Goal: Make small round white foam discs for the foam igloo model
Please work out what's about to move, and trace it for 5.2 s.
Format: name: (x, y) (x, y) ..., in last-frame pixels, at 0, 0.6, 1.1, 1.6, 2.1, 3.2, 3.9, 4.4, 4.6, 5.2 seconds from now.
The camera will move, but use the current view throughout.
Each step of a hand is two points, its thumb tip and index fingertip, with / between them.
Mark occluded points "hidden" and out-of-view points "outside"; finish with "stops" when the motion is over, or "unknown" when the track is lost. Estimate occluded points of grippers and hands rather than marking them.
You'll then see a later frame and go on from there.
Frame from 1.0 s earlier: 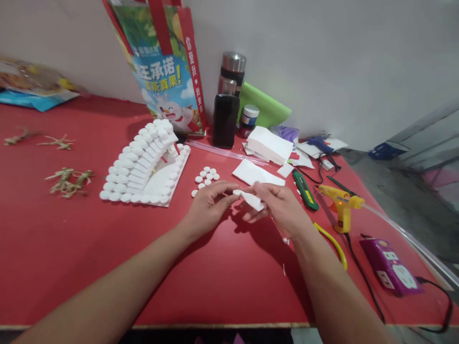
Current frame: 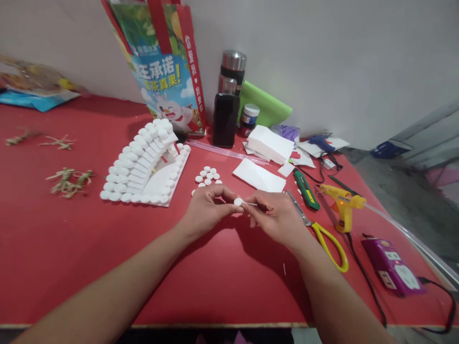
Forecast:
small white foam disc with wrapping strip: (238, 202) (237, 202) (238, 197) (238, 199) (236, 198) (238, 200) (239, 194) stops
left hand: (245, 208)/(236, 204) (247, 208)/(239, 204) (243, 202)/(241, 199) (243, 203)/(242, 200) (246, 204)/(237, 200) (247, 207)/(239, 202) (241, 195)/(241, 196) (242, 196)/(237, 197) (244, 195)/(239, 196) (245, 198)/(242, 197)
right hand: (243, 204)/(243, 214) (243, 205)/(239, 212) (247, 185)/(237, 197) (240, 202)/(234, 202) (245, 200)/(240, 206) (241, 201)/(242, 213) (247, 188)/(244, 203) (242, 197)/(241, 202) (245, 194)/(245, 205) (243, 200)/(242, 207)

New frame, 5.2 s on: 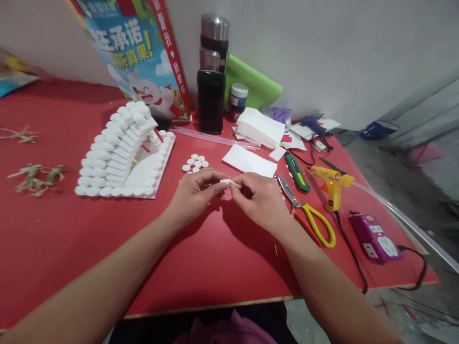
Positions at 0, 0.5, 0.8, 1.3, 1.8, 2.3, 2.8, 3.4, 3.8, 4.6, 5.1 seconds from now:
left hand: (232, 184)/(230, 184) (232, 186)/(228, 190) (234, 187)/(227, 195) (231, 186)/(225, 190) (231, 183)/(229, 187) (234, 185)/(230, 184) (235, 192)/(231, 185) (229, 181)/(223, 184) (235, 186)/(224, 189) (233, 187)/(233, 188) (229, 184)/(227, 185)
right hand: (231, 187)/(230, 194) (230, 190)/(228, 177) (238, 190)/(234, 190) (241, 187)/(239, 188) (229, 180)/(236, 187) (230, 189)/(234, 192) (233, 188)/(232, 196) (242, 168)/(242, 178) (228, 185)/(233, 186) (234, 185)/(236, 184) (251, 182)/(256, 193)

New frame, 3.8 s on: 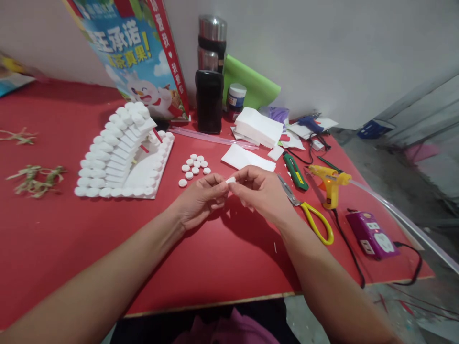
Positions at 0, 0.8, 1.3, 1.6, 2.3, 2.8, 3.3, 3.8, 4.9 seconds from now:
small white foam disc with wrapping strip: (229, 181) (229, 183) (227, 178) (226, 176) (221, 176) (217, 171) (221, 175) stops
yellow hot glue gun: (331, 179) (331, 179) (331, 179) (331, 179) (301, 179) (272, 179) (268, 182) stops
left hand: (234, 185)/(223, 189) (232, 187)/(232, 187) (229, 183)/(226, 185) (220, 182)/(221, 182) (214, 182)/(221, 182) (210, 177)/(213, 174) (214, 181)/(223, 183) stops
right hand: (227, 184)/(232, 185) (233, 184)/(235, 183) (249, 181)/(255, 192) (321, 203)/(330, 203) unknown

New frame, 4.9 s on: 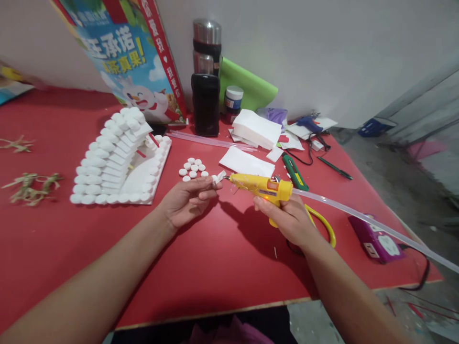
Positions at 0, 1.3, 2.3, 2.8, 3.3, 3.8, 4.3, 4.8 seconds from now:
left hand: (210, 182)/(219, 186) (211, 183)/(218, 185) (226, 183)/(219, 182) stops
right hand: (255, 199)/(259, 212) (254, 199)/(261, 213) (253, 200)/(250, 203) (253, 200)/(253, 207) (257, 198)/(266, 213) (258, 196)/(273, 213) (254, 200)/(254, 207) (252, 202)/(256, 212)

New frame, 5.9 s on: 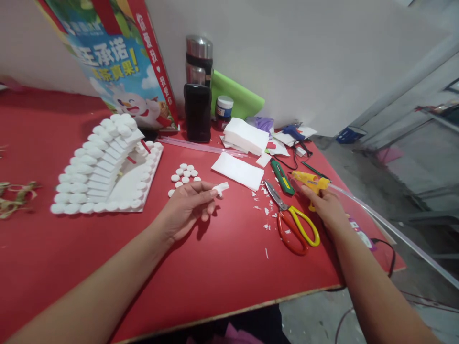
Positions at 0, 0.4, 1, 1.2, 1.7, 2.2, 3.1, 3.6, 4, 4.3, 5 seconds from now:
left hand: (223, 192)/(219, 195) (223, 196)/(217, 195) (217, 191)/(211, 187) (217, 190)/(213, 189) (219, 190)/(216, 189) (219, 189)/(216, 186) (222, 191)/(218, 192) (223, 193)/(212, 193) (223, 193)/(214, 194) (224, 194)/(215, 196) (226, 195)/(214, 198)

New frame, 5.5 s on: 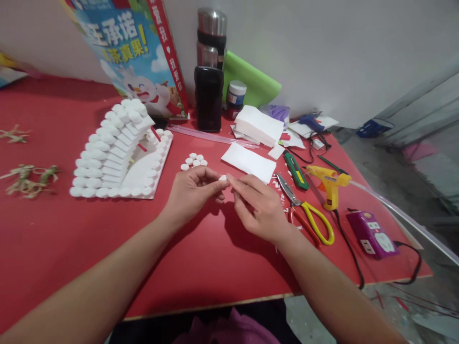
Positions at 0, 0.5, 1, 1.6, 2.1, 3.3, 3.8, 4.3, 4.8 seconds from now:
small white foam disc with wrapping strip: (223, 179) (224, 181) (226, 184) (226, 184) (223, 178) (230, 185) (233, 187) (226, 183) (231, 184)
left hand: (235, 182)/(222, 184) (235, 186)/(223, 187) (235, 190)/(221, 187) (237, 188)/(224, 183) (229, 180)/(218, 179) (234, 193)/(226, 182) (238, 193)/(232, 184) (230, 185)/(227, 185) (232, 185)/(232, 184)
right hand: (238, 196)/(221, 177) (242, 195)/(222, 180) (241, 192)/(224, 182) (238, 192)/(224, 182) (243, 190)/(231, 178) (249, 178)/(250, 189) (240, 181)/(241, 182) (234, 185)/(240, 182) (233, 186)/(234, 182)

